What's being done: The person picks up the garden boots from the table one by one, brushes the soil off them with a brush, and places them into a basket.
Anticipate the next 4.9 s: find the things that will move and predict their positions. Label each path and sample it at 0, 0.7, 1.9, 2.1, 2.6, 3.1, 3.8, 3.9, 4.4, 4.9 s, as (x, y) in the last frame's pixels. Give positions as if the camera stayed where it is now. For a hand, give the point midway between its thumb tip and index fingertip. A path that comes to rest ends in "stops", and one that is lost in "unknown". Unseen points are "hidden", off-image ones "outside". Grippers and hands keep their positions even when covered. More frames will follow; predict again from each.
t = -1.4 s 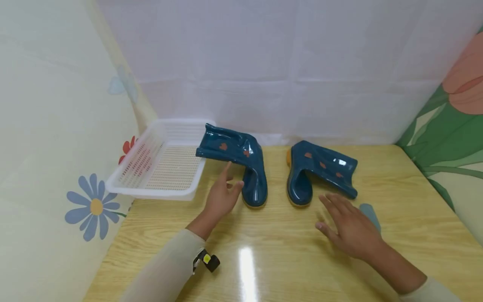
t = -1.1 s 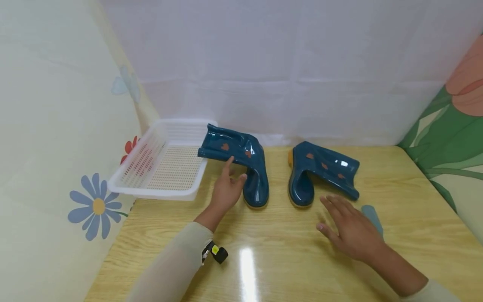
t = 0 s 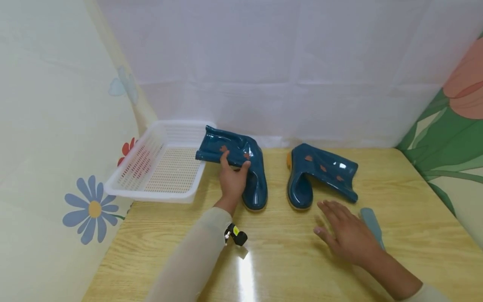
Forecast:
dark teal rubber boot: (243, 155) (243, 154) (253, 166) (254, 170) (261, 182) stops
light blue brush: (372, 225) (372, 225) (374, 229) (375, 230) (372, 230) (341, 203) (284, 205) (283, 204) (279, 199) (280, 204)
left hand: (229, 155) (230, 154) (237, 171) (236, 177) (242, 189) stops
right hand: (309, 216) (311, 216) (360, 223) (366, 232) (368, 243) (344, 206) (281, 208) (280, 207) (276, 201) (276, 206)

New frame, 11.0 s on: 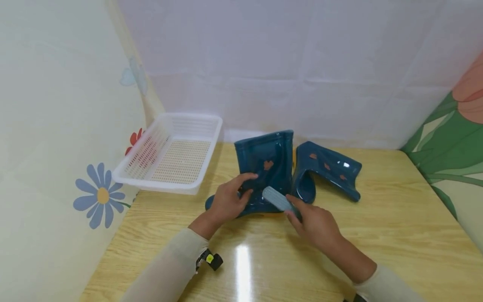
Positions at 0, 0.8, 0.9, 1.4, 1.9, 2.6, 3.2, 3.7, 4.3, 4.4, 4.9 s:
light blue brush: (282, 203) (283, 201) (286, 193) (283, 201) (276, 208) (276, 213) (273, 215) (284, 203) (283, 175) stops
right hand: (278, 204) (278, 202) (281, 198) (278, 202) (273, 208) (272, 214) (269, 216) (279, 204) (280, 178) stops

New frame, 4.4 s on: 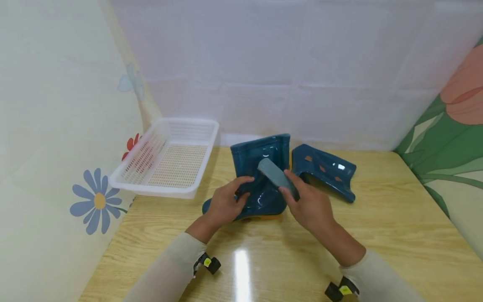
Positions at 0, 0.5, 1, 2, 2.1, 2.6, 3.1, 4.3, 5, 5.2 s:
light blue brush: (278, 178) (281, 179) (282, 182) (282, 184) (282, 184) (283, 185) (282, 186) (284, 187) (284, 188) (279, 187)
right hand: (275, 181) (278, 182) (278, 184) (278, 187) (279, 187) (280, 187) (279, 188) stops

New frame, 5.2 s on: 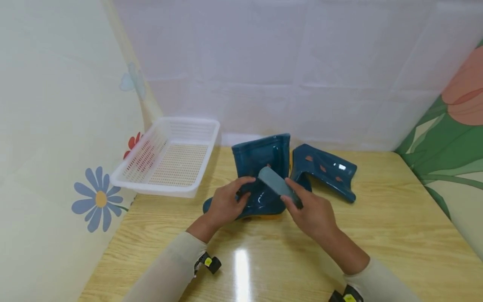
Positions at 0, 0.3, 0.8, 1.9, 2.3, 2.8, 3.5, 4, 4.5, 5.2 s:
light blue brush: (279, 186) (283, 187) (283, 180) (284, 179) (291, 180) (288, 179) (286, 183) (283, 180) (287, 177) (287, 181)
right hand: (276, 189) (278, 190) (280, 184) (283, 182) (287, 184) (285, 183) (283, 186) (280, 183) (284, 182) (283, 185)

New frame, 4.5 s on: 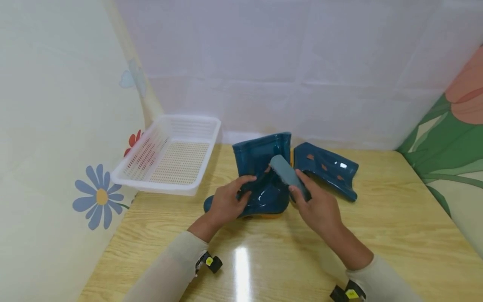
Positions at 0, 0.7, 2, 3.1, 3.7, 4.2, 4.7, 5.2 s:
dark teal rubber boot: (261, 179) (261, 179) (261, 179) (260, 183) (258, 192) (259, 191) (259, 191) (256, 194)
light blue brush: (289, 176) (288, 180) (288, 188) (293, 198) (299, 202) (304, 207) (307, 212) (308, 213)
left hand: (245, 186) (246, 185) (244, 186) (242, 182) (240, 191) (244, 205) (243, 207) (235, 207)
right hand: (285, 180) (285, 184) (284, 192) (290, 200) (294, 204) (300, 208) (302, 212) (302, 213)

